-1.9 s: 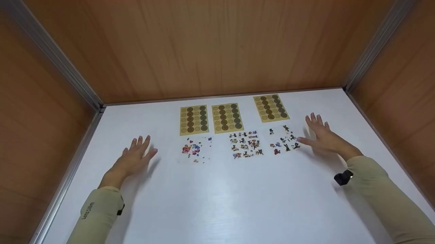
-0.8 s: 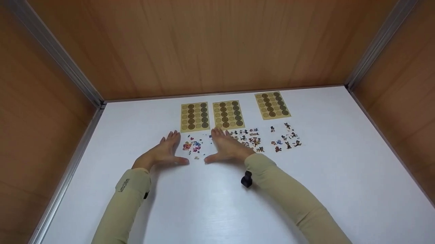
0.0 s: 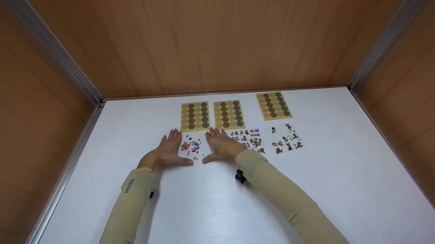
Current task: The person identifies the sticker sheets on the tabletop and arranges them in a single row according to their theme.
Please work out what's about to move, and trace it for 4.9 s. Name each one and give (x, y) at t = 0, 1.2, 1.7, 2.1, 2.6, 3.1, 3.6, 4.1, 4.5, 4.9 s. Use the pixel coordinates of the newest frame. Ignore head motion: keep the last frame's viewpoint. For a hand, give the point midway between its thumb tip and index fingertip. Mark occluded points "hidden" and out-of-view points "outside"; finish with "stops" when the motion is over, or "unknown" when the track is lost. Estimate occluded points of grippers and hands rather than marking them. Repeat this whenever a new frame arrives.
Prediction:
left hand: (183, 147) (184, 148) (186, 149) (185, 149) (191, 153) (187, 144) (189, 146) (188, 148) (182, 145) (179, 152)
right hand: (201, 147) (200, 148) (200, 146) (201, 146) (200, 147) (200, 147) (201, 147) (202, 148) (204, 135) (197, 144)

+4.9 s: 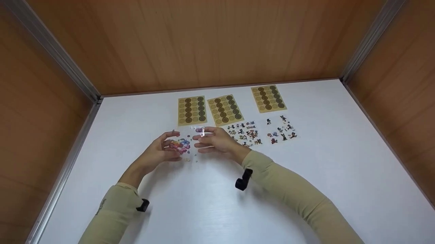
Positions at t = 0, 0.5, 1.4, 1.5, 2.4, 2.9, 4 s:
clear sticker sheet with pink and blue cartoons: (186, 144) (175, 150) (173, 156) (173, 153) (164, 151) (156, 155) (152, 158)
left hand: (177, 144) (165, 145) (162, 149) (158, 146) (145, 152) (139, 154) (141, 162)
right hand: (194, 136) (185, 142) (175, 148) (176, 146) (175, 144) (168, 157) (164, 159)

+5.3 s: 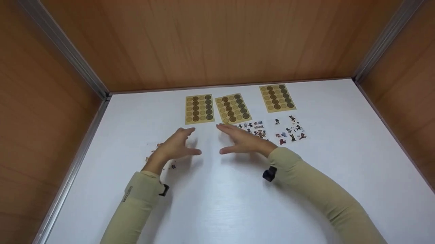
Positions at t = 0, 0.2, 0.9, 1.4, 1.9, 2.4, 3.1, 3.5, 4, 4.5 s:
left hand: (195, 140) (218, 140) (241, 137) stops
right hand: (215, 138) (237, 132) (261, 133) (257, 133) (257, 133) unknown

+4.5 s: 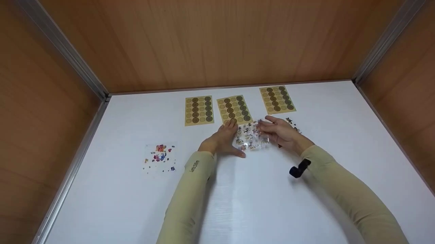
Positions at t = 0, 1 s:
right hand: (261, 122) (250, 128)

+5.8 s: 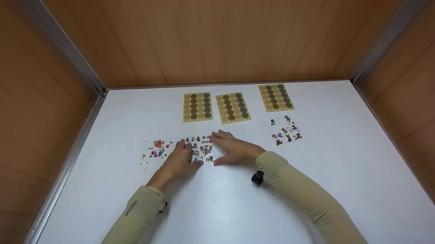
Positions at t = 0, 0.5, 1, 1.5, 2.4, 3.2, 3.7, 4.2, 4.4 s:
left hand: (193, 152) (193, 153) (204, 146) (246, 144) (263, 136) (268, 134) stops
right hand: (208, 150) (208, 150) (220, 143) (286, 128) (293, 135) unknown

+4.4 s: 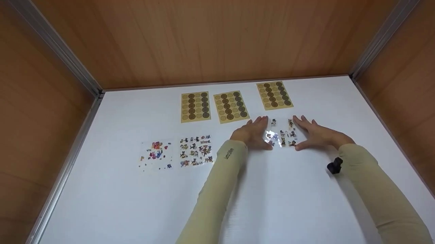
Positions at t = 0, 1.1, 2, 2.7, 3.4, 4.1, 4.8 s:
clear sticker sheet with sparse dark cartoons: (282, 133) (282, 133) (282, 131) (281, 129) (260, 132) (247, 145) (238, 145)
left hand: (268, 132) (267, 133) (267, 137) (267, 132) (246, 126) (231, 138) (222, 139)

